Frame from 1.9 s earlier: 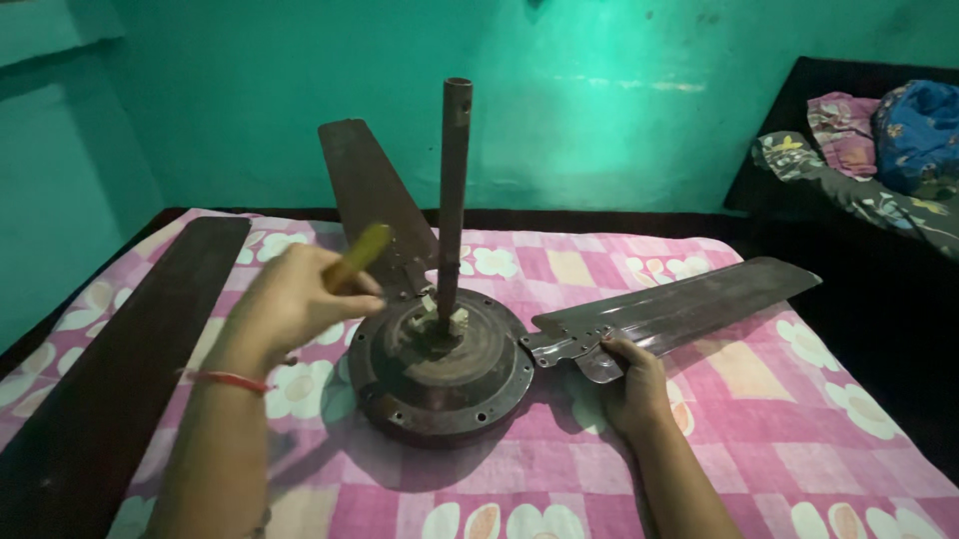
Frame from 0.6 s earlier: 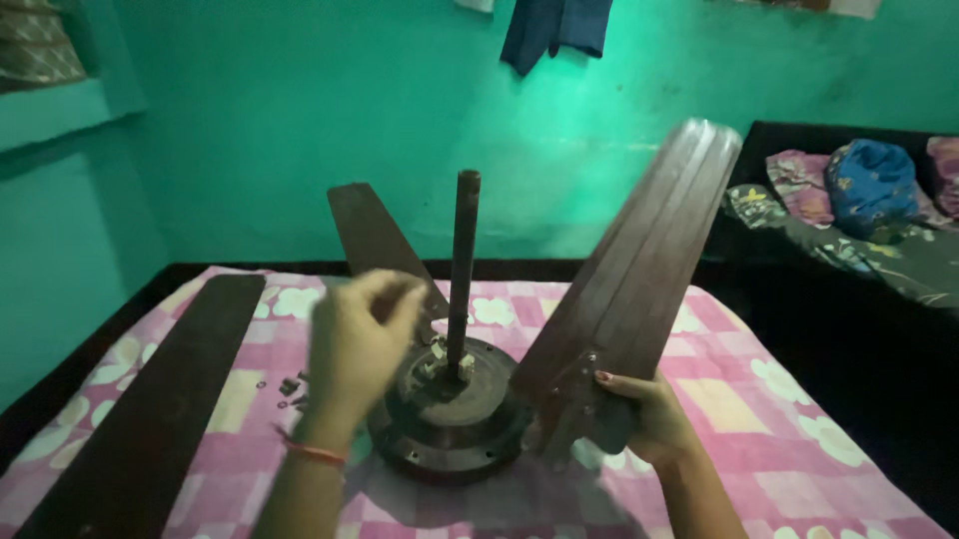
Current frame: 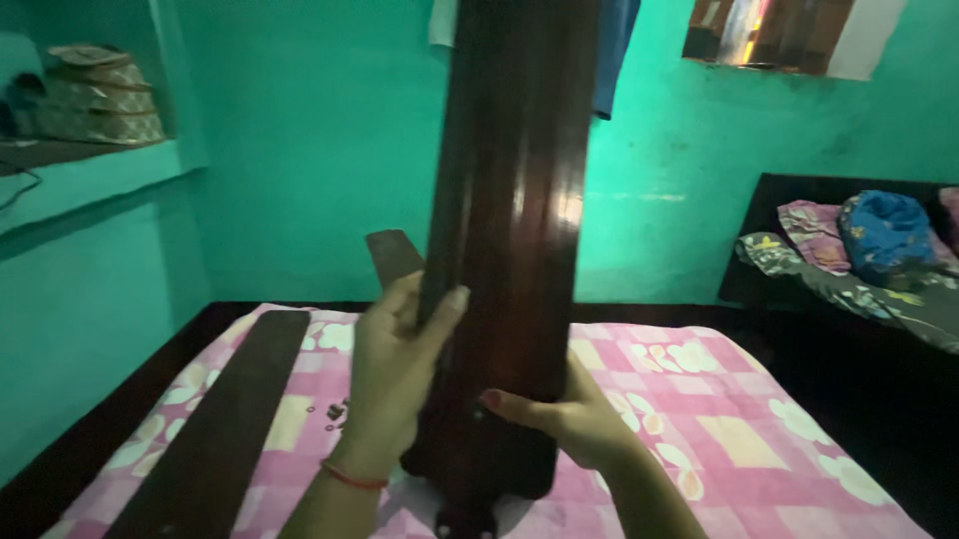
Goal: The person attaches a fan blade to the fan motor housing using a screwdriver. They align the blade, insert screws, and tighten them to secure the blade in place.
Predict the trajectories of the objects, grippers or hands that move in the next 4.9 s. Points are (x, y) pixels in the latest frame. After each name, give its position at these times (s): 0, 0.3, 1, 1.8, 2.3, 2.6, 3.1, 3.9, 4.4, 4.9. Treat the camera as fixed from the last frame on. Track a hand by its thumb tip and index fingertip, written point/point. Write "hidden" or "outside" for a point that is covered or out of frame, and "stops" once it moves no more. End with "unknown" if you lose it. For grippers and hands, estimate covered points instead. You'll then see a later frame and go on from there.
dark brown fan blade: (506, 247) (355, 245) (213, 435) (208, 452) stops
left hand: (460, 295)/(458, 277) (308, 306)/(306, 291) (175, 443)/(177, 445) (311, 415)/(290, 398) (452, 439)/(404, 409) (429, 441)/(404, 417) (405, 418)/(402, 396) (402, 432)/(388, 416) (420, 458)/(382, 440) (399, 421)/(390, 404)
right hand: (495, 400)/(495, 349) (354, 374)/(364, 340) (263, 476)/(279, 438) (341, 474)/(323, 455) (526, 505)/(516, 456) (546, 486)/(538, 453) (522, 509)/(513, 477) (520, 512)/(505, 481) (542, 484)/(523, 454) (516, 508)/(497, 481)

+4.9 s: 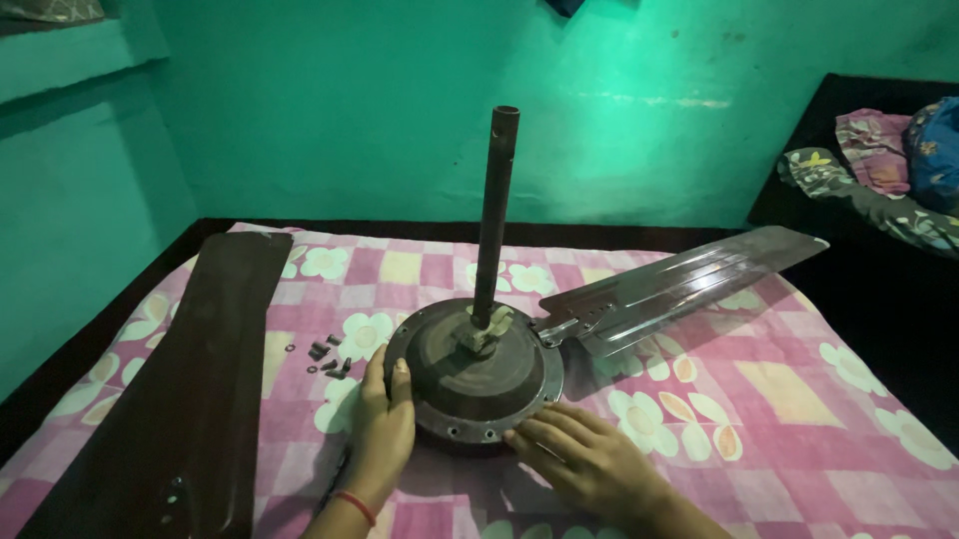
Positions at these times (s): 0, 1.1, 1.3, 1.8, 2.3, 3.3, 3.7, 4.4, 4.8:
yellow-handled screwdriver: (339, 467) (330, 331) (323, 307) (568, 291) (574, 289) (581, 285) (583, 290) (583, 284) (568, 288)
left hand: (399, 361)/(390, 341) (336, 342)/(326, 326) (336, 319)/(314, 285) (558, 315)/(517, 203) (556, 313)/(541, 209) (581, 307)/(581, 208) (596, 315)/(586, 217) (585, 301)/(585, 214) (585, 300)/(573, 213)
right hand: (532, 460)/(512, 432) (561, 436)/(539, 400) (549, 439)/(533, 406) (545, 436)/(535, 408) (543, 438)/(534, 411) (542, 425)/(531, 410) stops

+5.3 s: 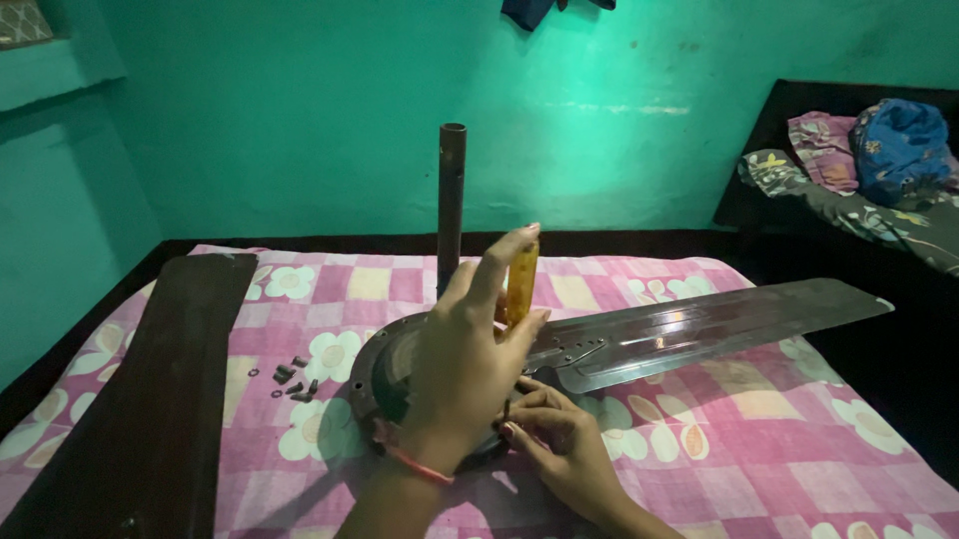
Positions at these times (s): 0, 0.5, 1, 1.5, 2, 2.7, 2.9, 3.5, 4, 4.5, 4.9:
left hand: (551, 312)/(532, 225) (548, 313)/(526, 225) (534, 305)/(528, 215) (534, 312)/(523, 213) (536, 312)/(512, 220) (536, 307)/(526, 216) (541, 309)/(528, 216) (538, 309)/(528, 221) (547, 307)/(520, 225) (544, 313)/(530, 227) (532, 311)/(531, 225)
right hand: (504, 433)/(498, 421) (505, 432)/(500, 419) (505, 432)/(499, 420) (505, 428)/(500, 421) (502, 431)/(498, 420) (504, 428)/(498, 417) (505, 428)/(498, 419) (504, 426)/(496, 418) (506, 427)/(501, 419) (506, 425)/(500, 415) (515, 460)/(500, 414)

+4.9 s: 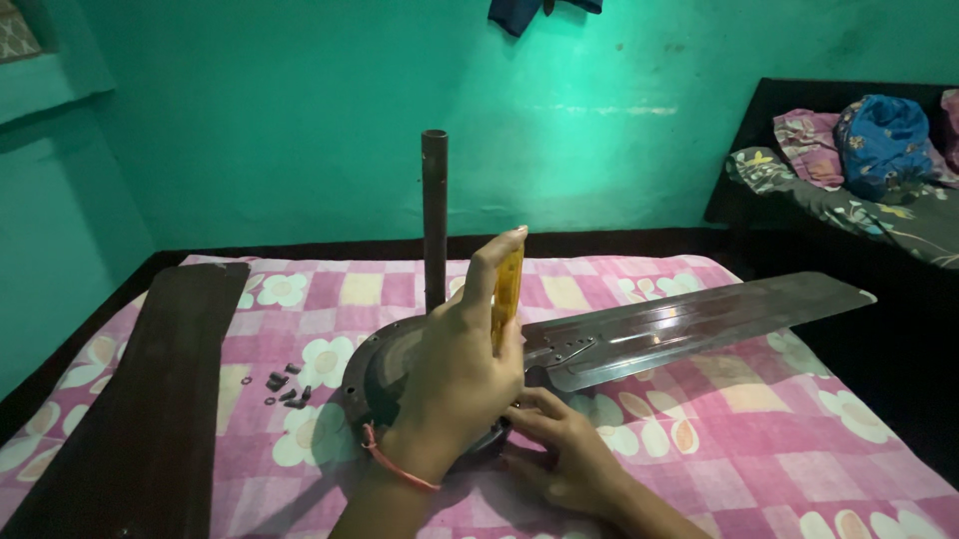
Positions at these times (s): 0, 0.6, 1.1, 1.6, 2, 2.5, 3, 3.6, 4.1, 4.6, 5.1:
yellow-handled screwdriver: (505, 304) (509, 298) (508, 299) (507, 298) (508, 302) (514, 299) (501, 296) (518, 302) (514, 309) (527, 297) (539, 296)
left hand: (521, 313)/(517, 229) (534, 320)/(514, 229) (535, 319)/(517, 223) (533, 319)/(513, 225) (525, 316)/(515, 224) (531, 312)/(518, 219) (524, 308)/(502, 228) (530, 306)/(528, 234) (529, 314)/(517, 242) (548, 308)/(529, 242) (545, 306)/(543, 243)
right hand: (509, 461)/(493, 415) (513, 431)/(507, 405) (516, 434)/(505, 403) (515, 435)/(505, 405) (516, 437)/(506, 401) (514, 431)/(506, 401) (509, 440)/(507, 406) (509, 442)/(501, 415) (524, 472)/(507, 414) (528, 405)/(536, 384) (515, 388)/(500, 394)

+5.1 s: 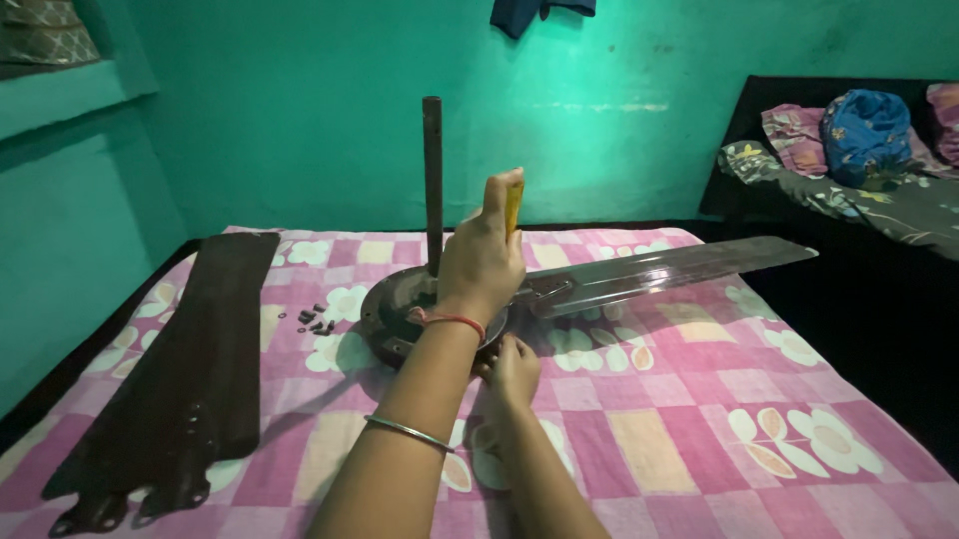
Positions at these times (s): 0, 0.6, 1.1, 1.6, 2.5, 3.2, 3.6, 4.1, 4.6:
yellow-handled screwdriver: (512, 217) (494, 217) (487, 226) (494, 223) (504, 218) stops
left hand: (519, 228)/(513, 173) (496, 229)/(494, 166) (502, 225)/(488, 168) (500, 232)/(493, 166) (510, 235)/(502, 170) (500, 228)/(498, 161) (509, 233)/(500, 163) (506, 229)/(503, 161) (511, 232)/(511, 163)
right hand: (506, 329)/(493, 336) (494, 332)/(502, 317) (496, 331)/(486, 339) stops

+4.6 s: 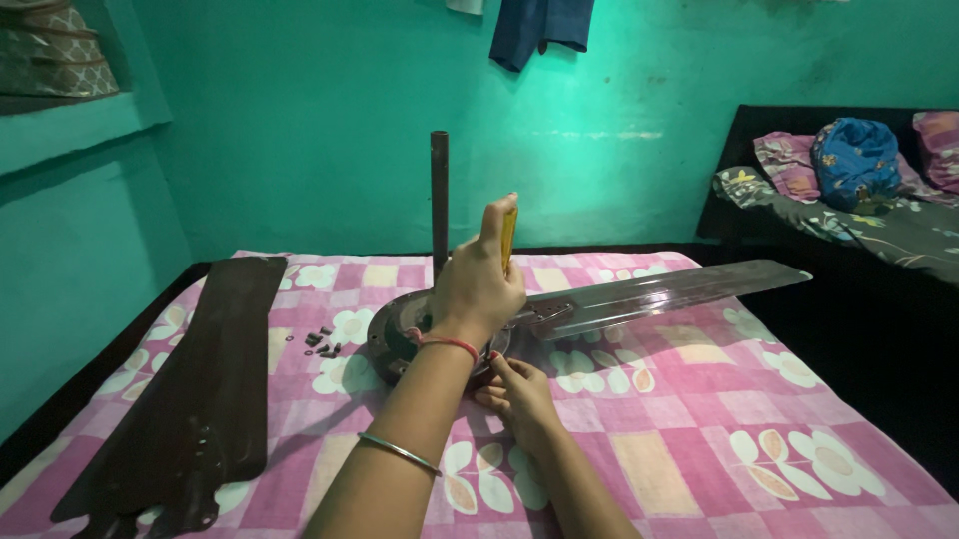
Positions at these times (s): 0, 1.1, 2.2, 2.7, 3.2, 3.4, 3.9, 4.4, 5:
yellow-handled screwdriver: (508, 246) (511, 239) (506, 235) (516, 227) (519, 235) (520, 238) (522, 247) (510, 244) (505, 247)
left hand: (513, 259)/(512, 195) (515, 259)/(508, 200) (506, 255)/(505, 198) (514, 254)/(517, 199) (519, 258)/(535, 198) (527, 258)/(533, 205) (528, 260)/(527, 204) (517, 260)/(508, 200) (520, 252)/(510, 205)

